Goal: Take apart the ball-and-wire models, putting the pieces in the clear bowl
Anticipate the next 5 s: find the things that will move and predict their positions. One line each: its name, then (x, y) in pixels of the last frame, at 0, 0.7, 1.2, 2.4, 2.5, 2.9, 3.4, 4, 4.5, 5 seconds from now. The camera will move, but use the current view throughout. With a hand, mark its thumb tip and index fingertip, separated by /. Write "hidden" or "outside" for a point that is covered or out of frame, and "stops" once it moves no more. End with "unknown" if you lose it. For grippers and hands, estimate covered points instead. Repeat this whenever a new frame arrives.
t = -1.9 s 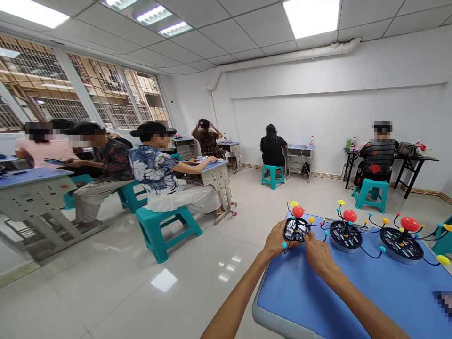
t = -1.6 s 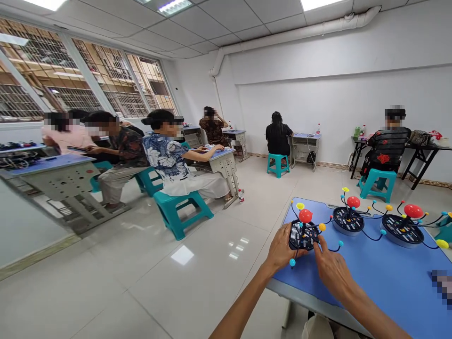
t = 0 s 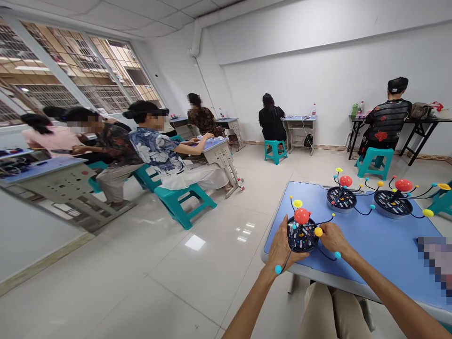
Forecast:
black round model base with wire arms: (302, 234) (302, 235) (303, 238) (303, 237) (303, 238) (303, 237) (304, 235) (321, 236) (363, 260) (354, 251)
large red sun ball: (302, 217) (301, 217) (303, 218) (302, 216) (301, 217) (301, 214) (301, 211) (320, 211) (364, 232) (359, 227)
yellow planet ball: (297, 203) (297, 204) (297, 207) (290, 207) (291, 208) (290, 206) (289, 205) (305, 202) (348, 220) (347, 216)
orange planet ball: (319, 232) (317, 233) (323, 232) (321, 228) (321, 228) (321, 222) (322, 219) (348, 221) (397, 247) (386, 234)
light blue planet ball: (338, 254) (335, 256) (345, 252) (344, 246) (344, 245) (344, 236) (345, 231) (378, 238) (439, 275) (414, 254)
light blue planet ball: (278, 269) (276, 270) (292, 279) (283, 271) (282, 271) (287, 268) (293, 269) (316, 285) (360, 299) (374, 293)
tiny pale yellow planet ball: (333, 215) (334, 216) (332, 214) (326, 206) (326, 206) (323, 203) (321, 201) (356, 211) (391, 222) hidden
left hand: (306, 254)/(286, 214) (306, 255)/(287, 214) (306, 254)/(285, 221) (300, 252)/(284, 223) (300, 252)/(284, 223) (303, 253)/(287, 224) (300, 252)/(288, 225) (318, 256)/(302, 227) (360, 284)/(340, 242) (353, 276)/(338, 238)
right hand: (320, 232)/(322, 240) (319, 232)/(326, 241) (319, 270)/(306, 264) (309, 250)/(302, 255) (309, 250)/(302, 255) (310, 251)/(302, 250) (312, 249)/(303, 248) (335, 259)/(321, 254) (384, 288)/(367, 279) (376, 274)/(359, 266)

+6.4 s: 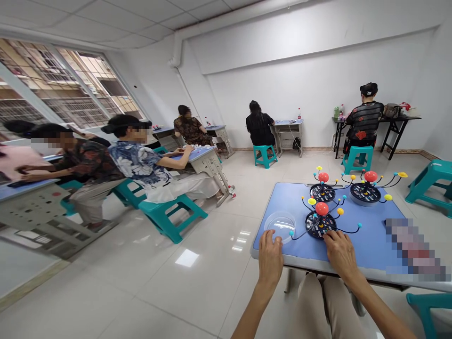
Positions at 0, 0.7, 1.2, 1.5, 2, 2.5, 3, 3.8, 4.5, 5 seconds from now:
large red sun ball: (321, 209) (319, 208) (318, 209) (319, 211) (321, 211) (319, 209) (321, 208) (320, 209) (285, 216) (276, 227)
orange planet ball: (340, 211) (338, 214) (337, 216) (337, 220) (339, 220) hidden hidden hidden hidden (334, 224)
light blue planet ball: (359, 225) (354, 231) (352, 236) (350, 242) (352, 241) (348, 241) stops
left hand: (278, 242)/(282, 243) (271, 242)/(277, 246) (284, 254)/(286, 242) (313, 250)/(318, 240) (315, 230)/(317, 221) (319, 222)/(320, 214) (318, 218)/(323, 215) (318, 218)/(322, 215) (319, 221)/(322, 219) unknown
right hand: (331, 239)/(323, 239) (323, 237)/(319, 240) (320, 237)/(316, 239) (320, 240)/(316, 241) (330, 241)/(323, 244) (316, 209)/(324, 207) (320, 208)/(322, 207) (322, 211)/(320, 210) (284, 220)/(283, 215) (275, 237)/(276, 225)

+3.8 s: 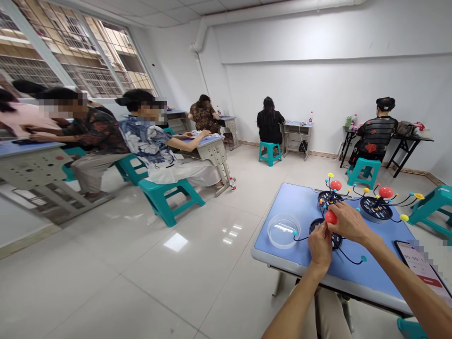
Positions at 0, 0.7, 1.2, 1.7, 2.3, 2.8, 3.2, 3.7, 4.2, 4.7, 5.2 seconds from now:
large red sun ball: (331, 218) (294, 219) (281, 230) stops
right hand: (333, 220)/(331, 219) (293, 224)/(292, 218) (279, 240)/(282, 227) (282, 220)/(288, 212) (359, 234)/(357, 242) (341, 213)/(333, 218) (334, 216)/(330, 220) (341, 213)/(332, 209) (340, 213)/(334, 213) stops

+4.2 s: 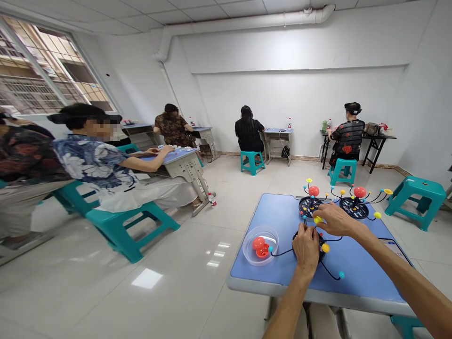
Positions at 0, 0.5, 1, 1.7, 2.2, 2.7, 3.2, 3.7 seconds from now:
yellow planet ball: (318, 219) (317, 220) (318, 220) (271, 232) (273, 239) stops
orange planet ball: (326, 248) (326, 248) (326, 248) (326, 248) (326, 248) (326, 248) (327, 246) (324, 232)
left hand: (313, 229)/(316, 231) (313, 230)/(318, 233) (313, 231)/(318, 234) (313, 239)/(315, 235) unknown
right hand: (320, 221)/(315, 221) (320, 224)/(316, 222) (320, 224)/(316, 222) (275, 235)/(270, 236) (279, 225)/(274, 226) (321, 217)/(322, 227) (330, 248)/(326, 247) (324, 236)/(319, 234)

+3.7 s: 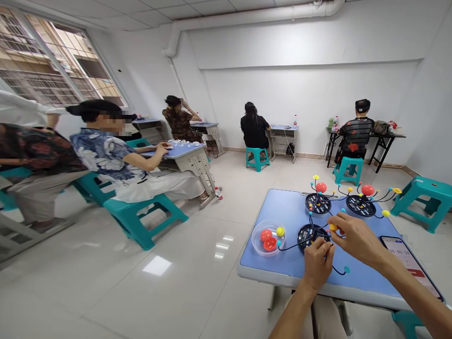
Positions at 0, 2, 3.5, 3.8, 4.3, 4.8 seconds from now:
light blue planet ball: (347, 269) hidden (347, 269) (346, 266) (353, 235) hidden
left hand: (331, 247)/(336, 250) (324, 241)/(327, 237) (344, 274)/(342, 281) (342, 274)/(344, 278) (343, 275)/(340, 282) (338, 277)/(335, 282)
right hand: (333, 230)/(327, 228) (286, 228)/(284, 235) (347, 269)/(346, 278) (344, 263)/(348, 276) (349, 238)/(344, 238) (283, 233)/(280, 236)

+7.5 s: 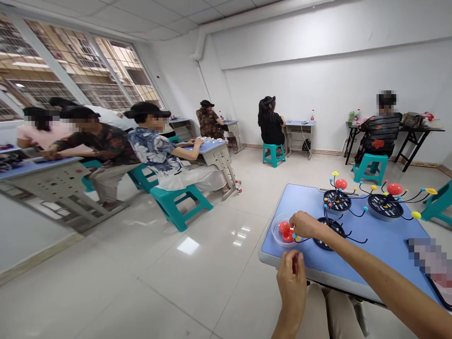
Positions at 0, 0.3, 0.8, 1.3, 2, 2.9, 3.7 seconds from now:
tiny blue planet ball: hidden hidden hidden hidden hidden (322, 205) (310, 198)
left hand: (299, 254)/(301, 254) (297, 239)/(300, 237) (293, 240)/(301, 238) (293, 244)/(302, 243) (299, 241)/(301, 233) (321, 218)/(324, 211) (318, 215)/(325, 218)
right hand: (300, 228)/(293, 232) (299, 222)/(292, 226) (299, 234)/(301, 241) (299, 236)/(300, 241) (297, 225)/(292, 225) (327, 208)/(324, 209) (315, 204)/(308, 203)

